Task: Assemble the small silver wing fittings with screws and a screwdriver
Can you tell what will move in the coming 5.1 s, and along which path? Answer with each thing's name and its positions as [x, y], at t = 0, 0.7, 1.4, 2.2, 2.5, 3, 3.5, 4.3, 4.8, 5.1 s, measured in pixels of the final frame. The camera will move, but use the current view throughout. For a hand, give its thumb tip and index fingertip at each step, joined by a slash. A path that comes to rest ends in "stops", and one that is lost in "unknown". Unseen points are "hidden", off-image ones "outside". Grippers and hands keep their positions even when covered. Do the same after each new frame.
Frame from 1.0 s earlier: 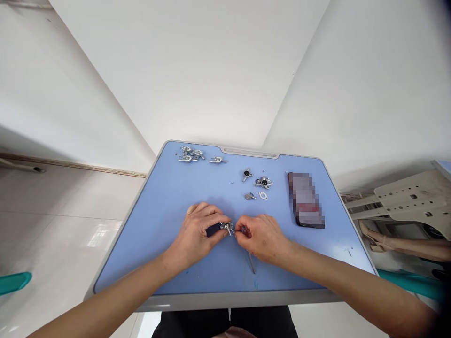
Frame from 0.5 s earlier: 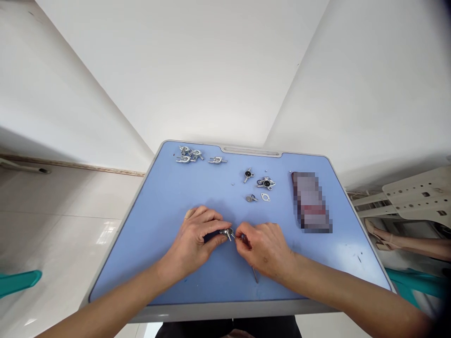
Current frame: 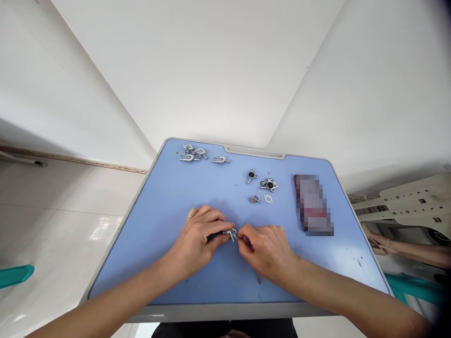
thin metal screwdriver: [256, 272] [256, 271] [255, 271] [254, 264] [251, 265] [246, 266] [240, 268] [248, 253] [257, 233] [255, 245]
small silver fitting plate: hidden hidden hidden hidden hidden hidden hidden [239, 225] [244, 214] [242, 223]
left hand: [227, 232]/[235, 230] [228, 231]/[229, 231] [227, 233]/[231, 235] [226, 242]/[228, 231] [226, 243]/[226, 236] [228, 242]/[231, 234] [228, 235]/[229, 234] [229, 224]/[238, 220] unknown
right hand: [243, 237]/[241, 238] [243, 237]/[241, 240] [242, 237]/[239, 239] [241, 235]/[238, 236] [230, 240]/[232, 237] [234, 227]/[237, 230] [239, 238]/[247, 250] [245, 224]/[251, 234] [249, 217]/[257, 220] [252, 223]/[253, 233]

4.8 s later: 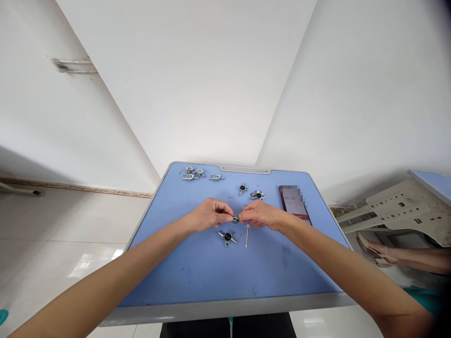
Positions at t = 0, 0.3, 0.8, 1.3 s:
thin metal screwdriver: [247, 234] [247, 245] [248, 246] [245, 244]
right hand: [240, 221]/[246, 223] [243, 226]/[245, 235] [241, 222]/[244, 228] [241, 221]/[243, 227]

